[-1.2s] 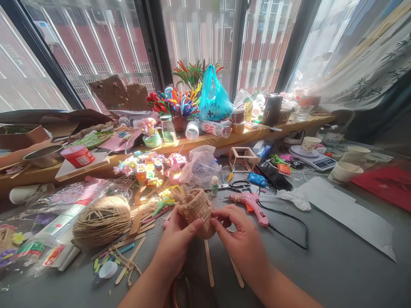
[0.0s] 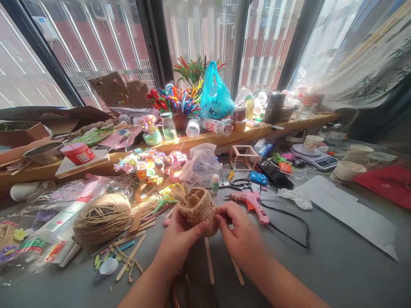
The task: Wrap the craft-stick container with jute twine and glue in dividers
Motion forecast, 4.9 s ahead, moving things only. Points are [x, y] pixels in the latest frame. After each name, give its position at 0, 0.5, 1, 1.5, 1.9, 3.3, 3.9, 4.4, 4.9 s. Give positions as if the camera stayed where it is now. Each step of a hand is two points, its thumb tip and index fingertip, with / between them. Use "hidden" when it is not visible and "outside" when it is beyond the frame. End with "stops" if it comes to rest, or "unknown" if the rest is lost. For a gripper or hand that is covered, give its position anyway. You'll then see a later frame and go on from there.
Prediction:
twine-wrapped craft-stick container: [200, 210] [197, 207] [193, 205] [193, 204] [193, 205] [175, 203] [180, 207] stops
green and white glue stick: [215, 184] [215, 184] [215, 184] [215, 184] [215, 184] [212, 185] [211, 216] [211, 219] [206, 219]
left hand: [208, 221]/[198, 203] [203, 214]/[193, 203] [199, 210]/[190, 200] [199, 211]/[190, 201] [198, 208]/[190, 198] [172, 200]/[170, 193] [181, 207]/[176, 195] stops
right hand: [219, 216]/[216, 221] [217, 218]/[215, 226] [217, 228]/[213, 233] [218, 229]/[214, 236] [232, 206]/[230, 210] [210, 190]/[212, 187] [208, 220]/[202, 213] [208, 222]/[202, 215] [213, 222]/[198, 216]

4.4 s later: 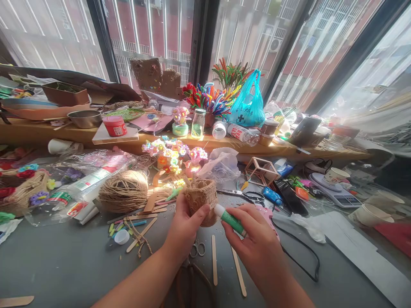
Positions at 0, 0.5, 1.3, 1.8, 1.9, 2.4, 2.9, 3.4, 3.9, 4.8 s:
twine-wrapped craft-stick container: [202, 201] [201, 201] [204, 202] [203, 201] [203, 200] [192, 192] [188, 191] [190, 192] [192, 193] [194, 194]
green and white glue stick: [230, 220] [225, 219] [229, 222] [227, 222] [228, 222] [247, 209] [248, 229] stops
pink hot glue gun: [266, 216] [266, 216] [266, 216] [266, 216] [266, 216] [266, 216] [266, 216] [263, 215] [286, 235] [286, 235]
left hand: [208, 204]/[198, 189] [206, 202]/[199, 190] [211, 204]/[201, 192] [211, 204]/[200, 192] [210, 204]/[200, 191] [186, 188]/[188, 181] [182, 186]/[185, 180] [184, 188]/[185, 182] [187, 189]/[188, 183] [189, 190]/[190, 183]
right hand: [229, 222]/[224, 213] [233, 223]/[220, 214] [232, 225]/[225, 217] [231, 224]/[224, 218] [232, 225]/[225, 218] [247, 215]/[245, 201] [255, 236]/[248, 215] [267, 227]/[261, 210] [265, 209]/[259, 205] [240, 201]/[235, 204]

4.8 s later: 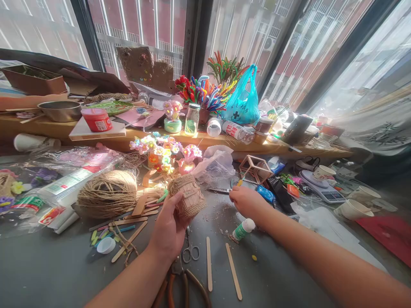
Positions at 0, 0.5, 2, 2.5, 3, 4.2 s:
twine-wrapped craft-stick container: [187, 196] [187, 196] [180, 193] [181, 193] [183, 195] [196, 207]
left hand: [183, 192]/[184, 184] [182, 192]/[184, 184] [173, 190]/[173, 183] [176, 190]/[176, 183] [177, 191]/[179, 186] [194, 198]/[200, 198]
right hand: [234, 201]/[229, 204] [223, 203]/[221, 206] [253, 188]/[249, 188] [237, 197]/[233, 197] [218, 222]/[216, 220] [204, 199]/[206, 203]

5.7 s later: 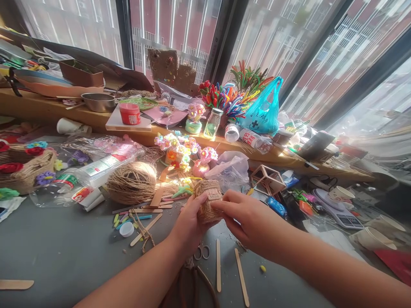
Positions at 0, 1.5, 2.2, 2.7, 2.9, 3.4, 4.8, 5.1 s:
twine-wrapped craft-stick container: [208, 201] [211, 200] [218, 199] [221, 203] [220, 203] [219, 204] [221, 212] [225, 220]
left hand: [209, 195]/[211, 191] [218, 204]/[212, 189] [224, 207]/[217, 193] [216, 199]/[216, 190] [218, 202]/[215, 190] [220, 203]/[215, 190] [216, 200]/[220, 198] [224, 213]/[222, 190]
right hand: [225, 216]/[213, 215] [232, 229]/[214, 210] [232, 234]/[220, 212] [236, 231]/[228, 215] [236, 220]/[233, 225] [237, 217]/[231, 225] [225, 250]/[233, 213] [221, 247]/[233, 209]

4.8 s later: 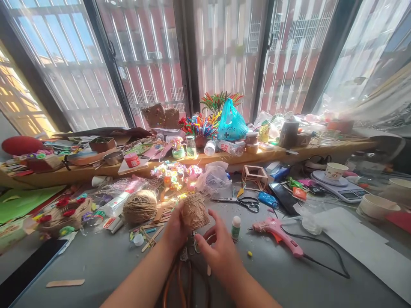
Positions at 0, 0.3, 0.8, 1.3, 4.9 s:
twine-wrapped craft-stick container: [195, 211] [199, 216] [180, 202] [180, 177] [205, 144]
left hand: [187, 203]/[196, 201] [189, 209]/[194, 196] [187, 204]/[176, 187] [188, 175]/[177, 163] [209, 138]/[208, 137]
right hand: [200, 237]/[208, 211] [200, 237]/[210, 208] [201, 235]/[203, 216] [196, 257]/[181, 249] [195, 248]/[191, 236]

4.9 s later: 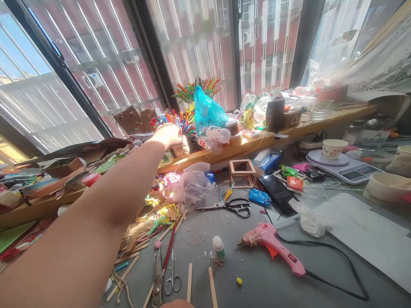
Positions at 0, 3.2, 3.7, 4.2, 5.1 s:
left hand: [181, 140]/[181, 138] outside/[174, 307] unknown

